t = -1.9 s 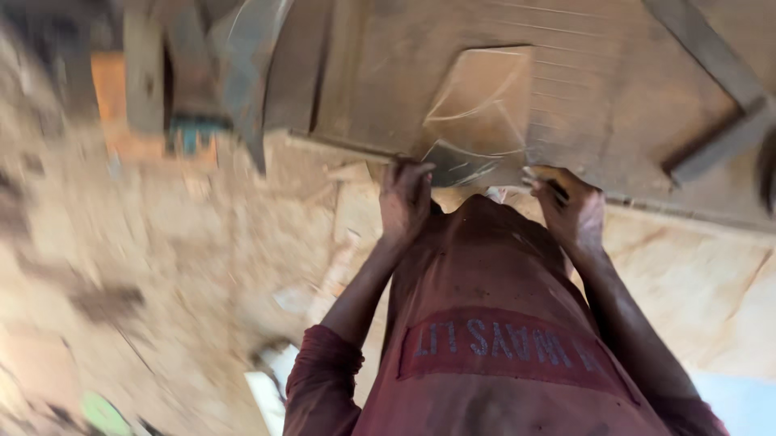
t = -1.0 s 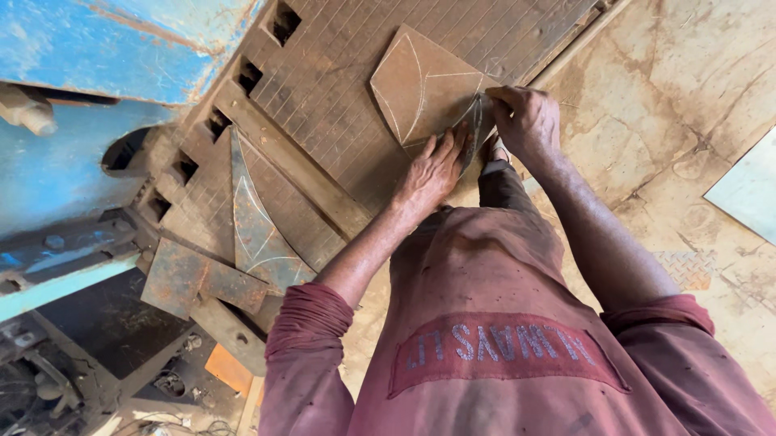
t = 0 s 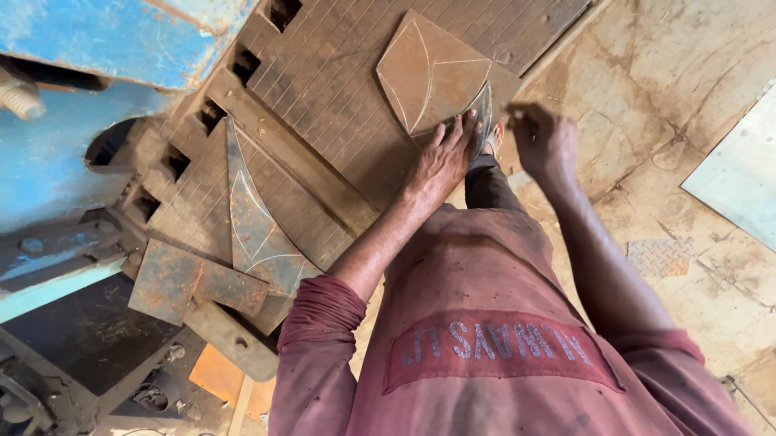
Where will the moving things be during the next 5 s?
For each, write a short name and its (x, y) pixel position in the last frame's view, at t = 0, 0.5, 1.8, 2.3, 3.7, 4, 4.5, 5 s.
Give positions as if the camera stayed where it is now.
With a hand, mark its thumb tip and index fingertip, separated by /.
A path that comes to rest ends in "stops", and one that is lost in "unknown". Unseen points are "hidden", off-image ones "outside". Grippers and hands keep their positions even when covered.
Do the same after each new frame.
small curved grey metal template: (480, 117) (482, 112) (491, 127) (483, 123) (476, 113) (483, 104) (482, 113) (324, 291)
white chalk stick: (509, 114) (490, 82) (494, 182) (467, 178) hidden hidden (541, 148) (496, 101)
left hand: (459, 155)/(474, 121) (464, 147)/(480, 115) (466, 151)/(489, 121) (461, 145)/(482, 116) (452, 138)/(472, 109) (475, 173)/(479, 109) (487, 144)/(472, 100) (339, 311)/(311, 283)
right hand: (515, 116)/(507, 108) (491, 76)/(495, 74) (507, 187)/(500, 175) (481, 183)/(468, 178) (537, 118)/(524, 112) (544, 160)/(540, 149) (554, 151)/(549, 142) (515, 105)/(486, 86)

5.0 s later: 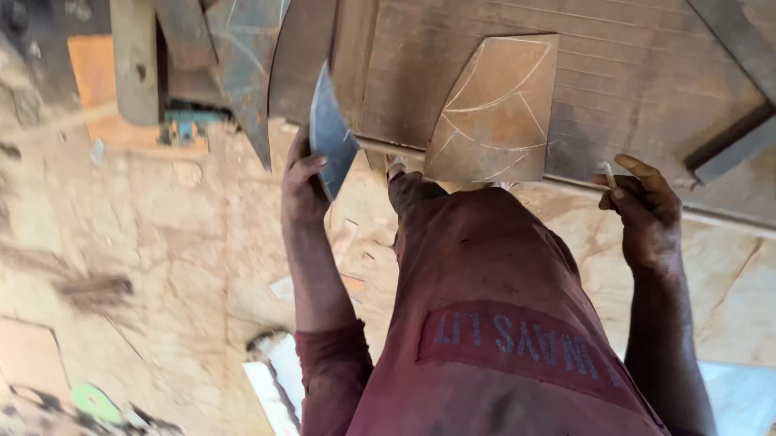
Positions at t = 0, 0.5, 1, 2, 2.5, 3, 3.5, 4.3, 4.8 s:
small curved grey metal template: (330, 133) (401, 241) (483, 232) (528, 95) (582, 86) (611, 71) (609, 82) (606, 66) (550, 54)
white chalk stick: (610, 176) (508, 201) (566, 226) (625, 117) (631, 128) (666, 113) (663, 122) hidden hidden
brown five-sided plate with chalk lines: (500, 111) (500, 111) (500, 111) (436, 112) (435, 130) (211, 184) stops
long pointed blue-grey plate with chalk lines: (246, 61) (246, 61) (246, 61) (246, 61) (246, 61) (246, 61) (246, 61) (280, 98) (297, 87)
left hand: (326, 164)/(323, 113) (394, 259)/(394, 251) (435, 216)/(432, 191) (394, 185)/(385, 166) (400, 179)/(407, 182) (359, 179)/(368, 176) (286, 128)/(266, 100) (334, 167)/(340, 165) (333, 165)/(324, 161)
right hand: (615, 193)/(620, 159) (477, 220)/(476, 210) (529, 224)/(528, 218) (586, 124)/(589, 113) (606, 128)/(613, 113) (642, 112)/(639, 101) (646, 116)/(636, 115) (636, 115)/(649, 103) (587, 93)/(596, 82)

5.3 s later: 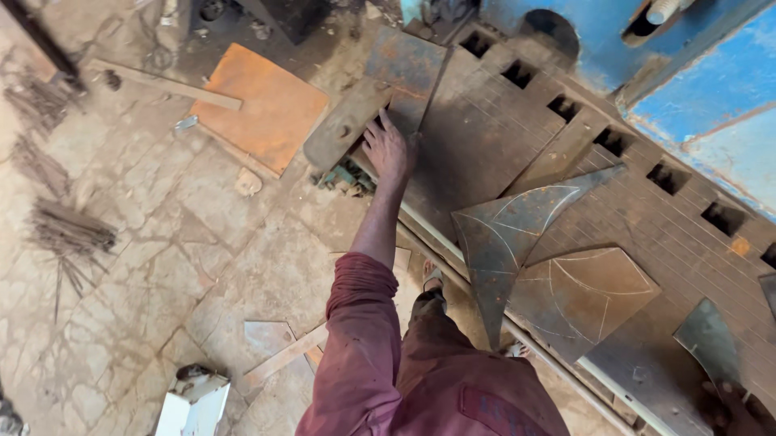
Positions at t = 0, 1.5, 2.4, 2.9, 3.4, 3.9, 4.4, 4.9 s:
small curved grey metal template: (709, 340) (691, 367) (682, 357) (684, 366) (679, 366) (672, 360) stops
white chalk stick: hidden (690, 412) (700, 413) (668, 423) (670, 422) (678, 422) (724, 387) (720, 347)
rusty L-shaped metal plate: (406, 75) (717, 386) (644, 378) (633, 377) stops
left hand: (418, 138)/(379, 110) (649, 374)/(670, 353) (649, 354)/(671, 322) (649, 364)/(692, 334) (645, 362)/(691, 333) (645, 360)/(696, 329) (640, 376)/(669, 347) (640, 375)/(669, 347)
right hand: (720, 370)/(711, 374) (667, 403)/(682, 396) (667, 395)/(698, 396) (639, 408)/(694, 397) (640, 405)/(696, 396) (667, 410)/(692, 407) (730, 397)/(732, 386) (727, 353)/(729, 348)

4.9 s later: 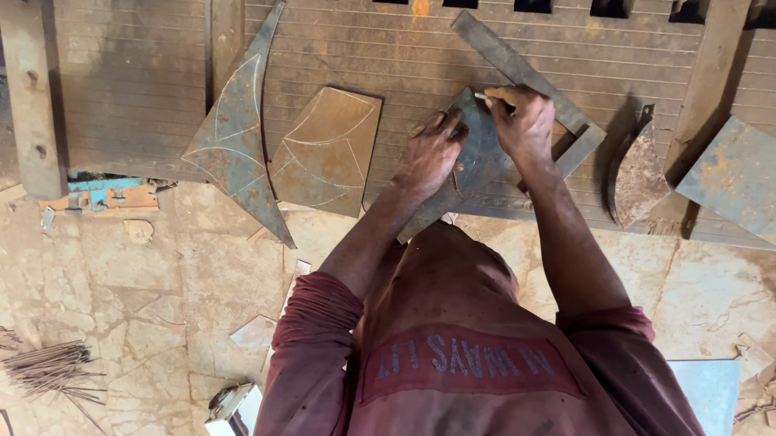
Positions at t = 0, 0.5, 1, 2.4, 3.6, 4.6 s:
small curved grey metal template: (468, 133) (469, 132) (477, 131) (451, 99) (442, 89) (413, 72)
white chalk stick: (483, 97) (476, 90) hidden (423, 95) (433, 32) (391, 139)
left hand: (458, 171)/(463, 127) (457, 155)/(461, 129) (465, 160)/(468, 132) (470, 149)/(477, 122) (471, 141)/(478, 114) (479, 109)/(471, 105)
right hand: (491, 96)/(490, 90) (485, 90)/(484, 85) (499, 145)/(493, 142) (423, 87)/(427, 80) (434, 43)/(433, 31) (391, 146)/(392, 139)

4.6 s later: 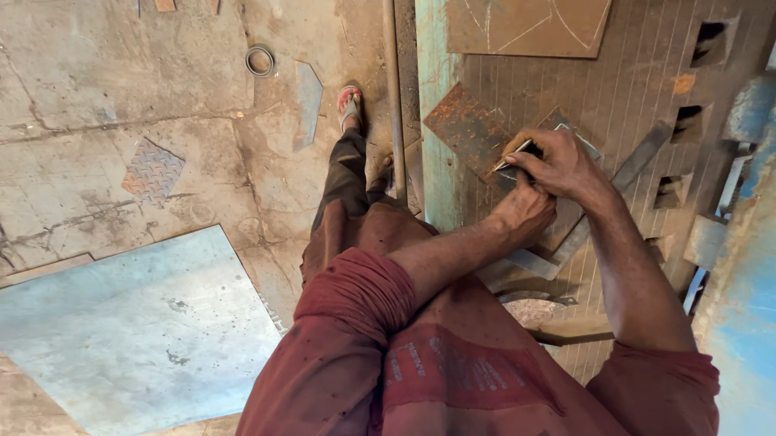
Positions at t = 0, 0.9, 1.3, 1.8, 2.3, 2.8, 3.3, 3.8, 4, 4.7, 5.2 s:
small curved grey metal template: (560, 143) (541, 173) (542, 164) (531, 165) (580, 147) (590, 155) (557, 208) (551, 212) (549, 212) (543, 202) (538, 209)
white chalk stick: (513, 155) (551, 134) (575, 108) (529, 138) (482, 168) (575, 220) (527, 248) (520, 259) (511, 251) (475, 245) (477, 222)
left hand: (538, 219)/(534, 205) (525, 227)/(522, 198) (526, 220)/(523, 192) (537, 220)/(534, 196) (560, 210)/(573, 191) (560, 178)/(560, 170) (537, 209)/(541, 206) (527, 216)/(542, 215) (522, 220)/(542, 213) (528, 214)/(527, 223) (540, 201)/(540, 212)
right hand: (508, 159)/(509, 152) (547, 139)/(551, 138) (572, 108)/(577, 106) (549, 129)/(553, 132) (482, 176)/(483, 171) (570, 228)/(577, 232) (527, 254)/(531, 249) (525, 250)/(529, 250) (515, 246)/(518, 244) (459, 237)/(471, 232) (475, 209)/(472, 203)

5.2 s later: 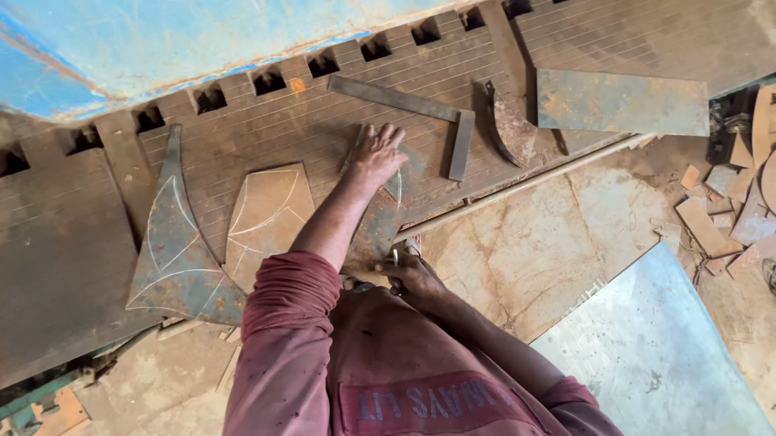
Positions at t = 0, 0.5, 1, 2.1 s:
small curved grey metal template: (388, 167) (385, 157) (227, 311) (293, 370)
white chalk stick: (395, 256) (407, 256) (406, 248) (352, 265)
long pointed blue-grey plate with chalk lines: (173, 257) (173, 257) (173, 257) (164, 288)
rusty L-shaped metal plate: (382, 208) (385, 196) (382, 186) (302, 206)
left hand: (379, 171)/(393, 160) (389, 151)/(390, 148) (208, 314)/(201, 300) (275, 333)/(275, 329)
right hand: (379, 269)/(378, 266) (390, 269)/(387, 262) (389, 255)/(394, 253) (342, 277)/(357, 275)

